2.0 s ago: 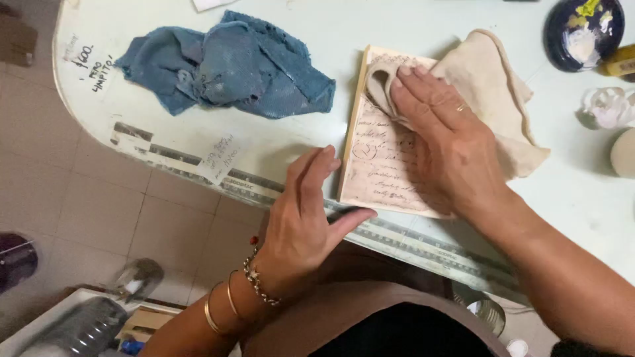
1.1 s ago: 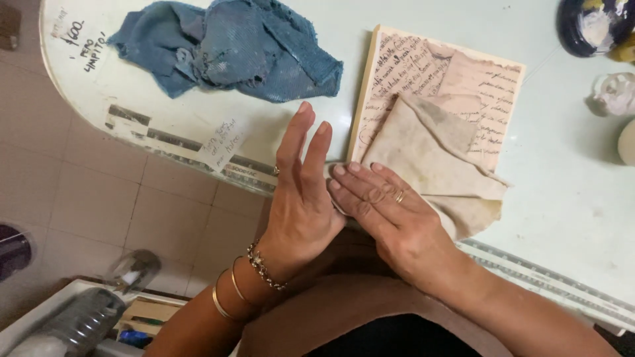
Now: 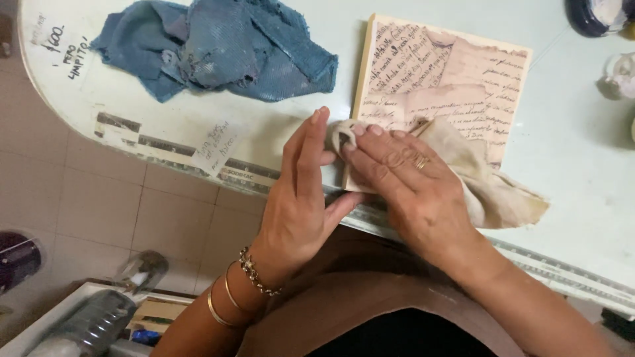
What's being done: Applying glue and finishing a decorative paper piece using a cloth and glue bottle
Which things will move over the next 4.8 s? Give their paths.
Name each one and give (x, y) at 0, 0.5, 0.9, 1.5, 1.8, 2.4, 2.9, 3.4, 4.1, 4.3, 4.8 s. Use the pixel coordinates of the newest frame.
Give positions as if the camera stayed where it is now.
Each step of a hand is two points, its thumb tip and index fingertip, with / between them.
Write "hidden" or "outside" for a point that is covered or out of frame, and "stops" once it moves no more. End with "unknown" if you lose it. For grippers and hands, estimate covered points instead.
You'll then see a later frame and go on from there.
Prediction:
beige cloth: (466, 178) (480, 188) (563, 144) (572, 157) (581, 177) (583, 147) outside (576, 204) (567, 213) (545, 189) (539, 157)
wooden board with script paper: (437, 111) (440, 113) (450, 113) (449, 110) (451, 109) (451, 107) (450, 115) (447, 121) (439, 188) (429, 179) (420, 175)
left hand: (363, 193)/(319, 121) (362, 194)/(358, 135) (400, 195)/(383, 131) (404, 158)/(404, 99) (406, 156)/(407, 99) (439, 146)/(444, 90) (433, 152)/(442, 90) (431, 129)/(431, 15) (449, 260)/(448, 205) (425, 241)/(441, 201) (425, 238)/(428, 209)
right hand: (373, 176)/(350, 151) (448, 234)/(415, 226) (562, 142)/(583, 116) (467, 216)/(454, 195) (490, 240)/(466, 218) (459, 183)/(453, 145) (527, 80)/(525, 38) (546, 214)/outside (466, 237)/(465, 218) (487, 228)/(458, 202) (451, 177)/(436, 142)

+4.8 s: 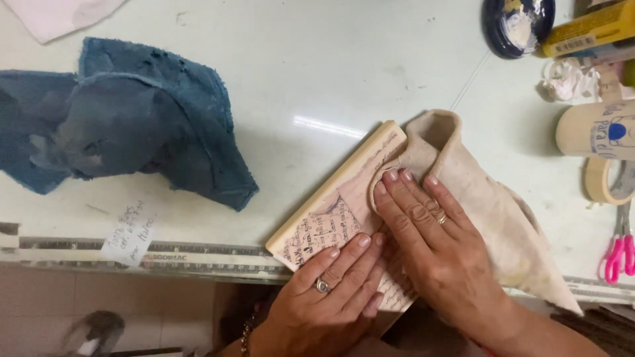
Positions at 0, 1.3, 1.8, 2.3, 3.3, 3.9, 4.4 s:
beige cloth: (481, 203) (555, 226) (558, 268) (508, 247) (522, 199) (545, 215) (526, 270)
wooden board with script paper: (369, 223) (382, 238) (388, 235) (390, 231) (382, 227) stops
left hand: (383, 297)/(383, 259) (399, 288)/(385, 212) (376, 249)/(378, 181) (404, 263)/(395, 196) (394, 263)/(387, 197) (367, 343)/(400, 230) (369, 344)/(402, 230)
right hand: (399, 228)/(378, 192) (599, 256)/(557, 247) (506, 237)/(527, 235) (457, 237)/(442, 234) (427, 192)/(402, 156) (465, 223)/(463, 193) (427, 312)/(408, 283)

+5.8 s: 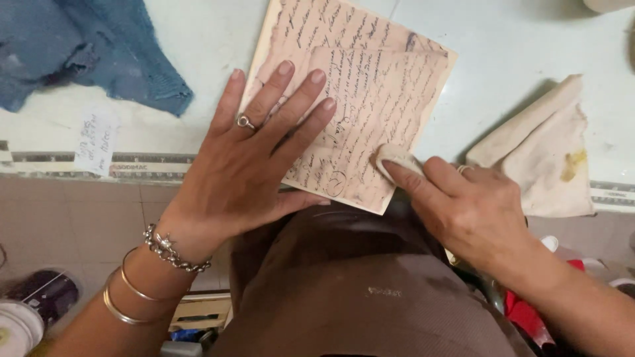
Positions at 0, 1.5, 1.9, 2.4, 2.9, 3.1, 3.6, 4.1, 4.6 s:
beige cloth: (531, 154) (518, 86) (500, 118) (435, 142) (411, 163) (342, 189) (348, 209) (612, 96) (585, 29)
wooden board with script paper: (342, 99) (322, 65) (321, 69) (305, 79) (306, 79) (302, 81) (310, 75) (323, 71) (323, 70)
left hand: (327, 204)/(331, 103) (361, 155)/(321, 105) (350, 164)/(313, 114) (316, 179)/(237, 144) (287, 187)/(232, 141) (306, 179)/(222, 143) (311, 185)/(287, 167) (298, 192)/(306, 177) (301, 187)/(301, 171)
right hand: (405, 181)/(391, 157) (459, 137)/(429, 122) (450, 162)/(425, 148) (369, 171)/(340, 150) (332, 205)/(304, 182) (355, 189)/(320, 167) (361, 234)/(329, 225) (562, 44)/outside (431, 123)/(440, 94)

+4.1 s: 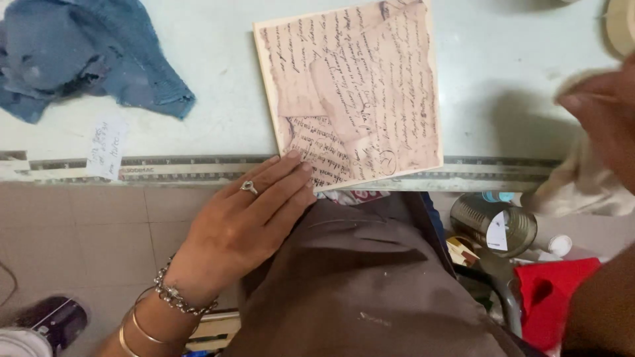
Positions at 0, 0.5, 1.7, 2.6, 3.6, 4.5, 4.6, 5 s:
beige cloth: (580, 183) (552, 105) stops
wooden board with script paper: (352, 97) (353, 97) (356, 96) (356, 97) (296, 109) (281, 107) stops
white glue bottle: outside outside outside outside hidden (401, 191) (402, 194) (421, 193)
left hand: (302, 198)/(312, 186) (306, 193)/(309, 180) (319, 179)/(314, 176) (310, 179)/(311, 168) (274, 173)/(276, 174) stops
right hand: (548, 131)/(570, 88) (430, 167)/(444, 145) (397, 185)/(405, 155) (407, 162)/(407, 148) outside (439, 198)/(395, 156) (440, 209)/(400, 158) (449, 212)/(416, 160)

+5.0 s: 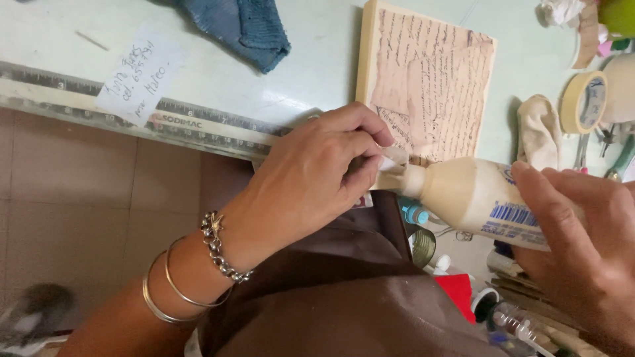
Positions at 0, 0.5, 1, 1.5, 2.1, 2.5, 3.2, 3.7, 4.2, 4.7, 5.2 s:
wooden board with script paper: (425, 91) (436, 101) (479, 127) (405, 120) (430, 107) (472, 97) (449, 91) (447, 92) (440, 91) (444, 84) (444, 81)
white glue bottle: (491, 201) (506, 212) (589, 133) (540, 45) stops
left hand: (379, 161)/(375, 165) (386, 160)/(382, 164) (419, 193)/(415, 176) (348, 199)/(386, 136) (378, 190)/(400, 149) (408, 190)/(422, 170) (413, 189)/(411, 164) (411, 187)/(417, 158) stops
right hand: (519, 220)/(525, 171) (487, 227)/(541, 182) (597, 174)/outside (620, 100)/outside (490, 199)/(537, 149) (519, 161)/(546, 112) (395, 231)/(423, 167) (419, 232)/(423, 172) (409, 225)/(419, 170) (401, 222)/(412, 171) (391, 237)/(405, 180)

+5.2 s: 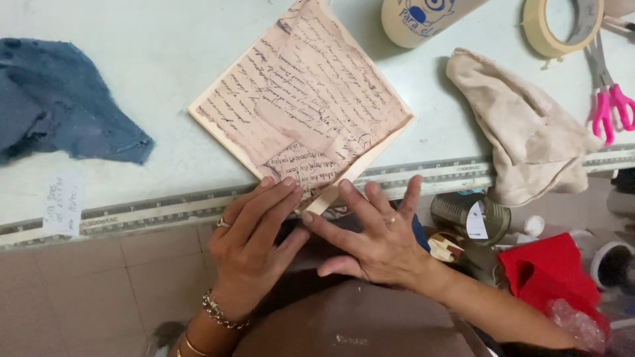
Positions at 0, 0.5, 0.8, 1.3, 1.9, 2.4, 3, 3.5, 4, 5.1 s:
wooden board with script paper: (302, 109) (304, 109) (304, 109) (301, 113) (293, 113) (283, 115) (278, 116) (279, 115) (279, 116) (296, 114)
white glue bottle: (427, 18) (427, 18) (427, 18) (427, 18) (575, 31) (514, 150) (520, 144) (510, 146) (494, 148) hidden
left hand: (311, 214)/(297, 193) (315, 213)/(300, 189) (314, 210)/(299, 191) (315, 209)/(300, 191) (308, 214)/(294, 194) (301, 214)/(290, 193) (299, 215)/(289, 194) (300, 212)/(288, 192) (298, 211)/(288, 192) (318, 213)/(298, 191)
right hand: (320, 264)/(313, 208) (328, 261)/(323, 201) (370, 213)/(382, 145) (429, 126)/(490, 52) (494, 74)/(557, 18) (464, 164)/(451, 140) (511, 138)/(485, 145) (490, 170)/(459, 141) (457, 151)/(442, 141) unknown

